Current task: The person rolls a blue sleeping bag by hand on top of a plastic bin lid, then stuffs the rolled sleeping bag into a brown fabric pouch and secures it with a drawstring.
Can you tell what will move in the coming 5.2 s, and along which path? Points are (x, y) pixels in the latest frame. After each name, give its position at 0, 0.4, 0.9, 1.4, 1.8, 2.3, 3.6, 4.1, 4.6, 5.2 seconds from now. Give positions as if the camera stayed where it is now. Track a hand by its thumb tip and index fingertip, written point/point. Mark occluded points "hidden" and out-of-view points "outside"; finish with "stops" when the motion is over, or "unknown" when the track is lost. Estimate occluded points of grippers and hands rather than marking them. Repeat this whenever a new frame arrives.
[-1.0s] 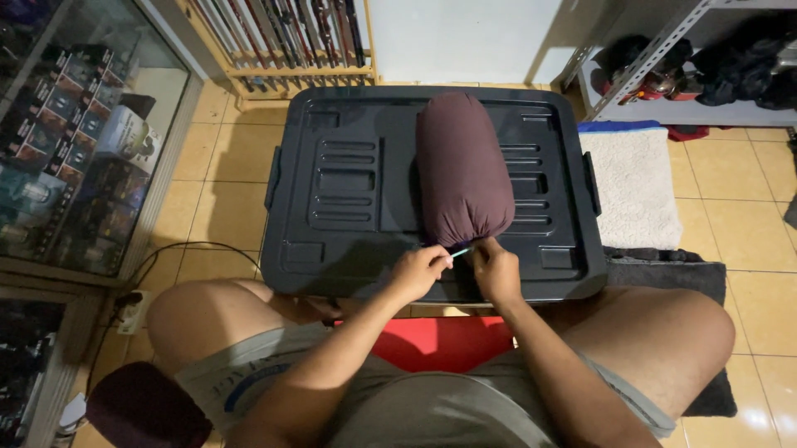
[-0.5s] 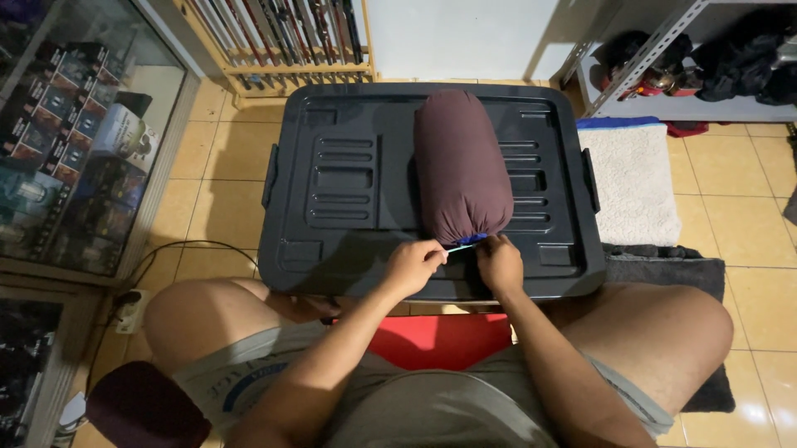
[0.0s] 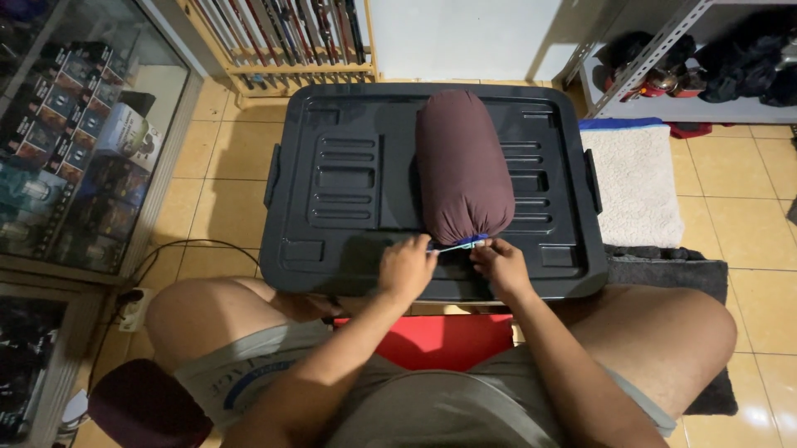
left hand: (435, 254)/(428, 241) (462, 258)/(468, 245) (465, 257)/(464, 257) (461, 259)/(463, 258) (453, 248)/(455, 247) (443, 255)/(448, 251) (448, 272)/(458, 247) (442, 278)/(452, 250) stops
right hand: (478, 244)/(478, 245) (473, 248)/(472, 249) (494, 242)/(488, 241) (494, 242)/(493, 244) (460, 254)/(461, 247) (461, 270)/(463, 255) (462, 269)/(465, 248) (463, 276)/(464, 255) (463, 264)/(467, 254) (458, 273)/(463, 254)

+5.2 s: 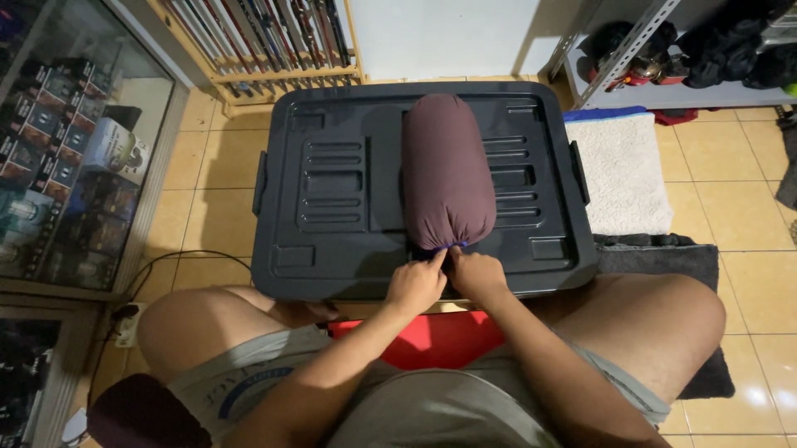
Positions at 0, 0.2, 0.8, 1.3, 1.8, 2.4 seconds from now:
stuffed brown drawstring pouch: (447, 172) (448, 171) (448, 173) (448, 172) (449, 176) (390, 220)
left hand: (439, 274)/(445, 252) (438, 273)/(443, 250) (438, 271)/(444, 253) (437, 260)/(440, 257) (433, 258)/(402, 213) (374, 200)/(353, 218)
right hand: (452, 272)/(456, 252) (448, 267)/(454, 253) (453, 272)/(457, 255) (464, 260)/(469, 260) (459, 245)/(496, 197) (448, 290)/(444, 233)

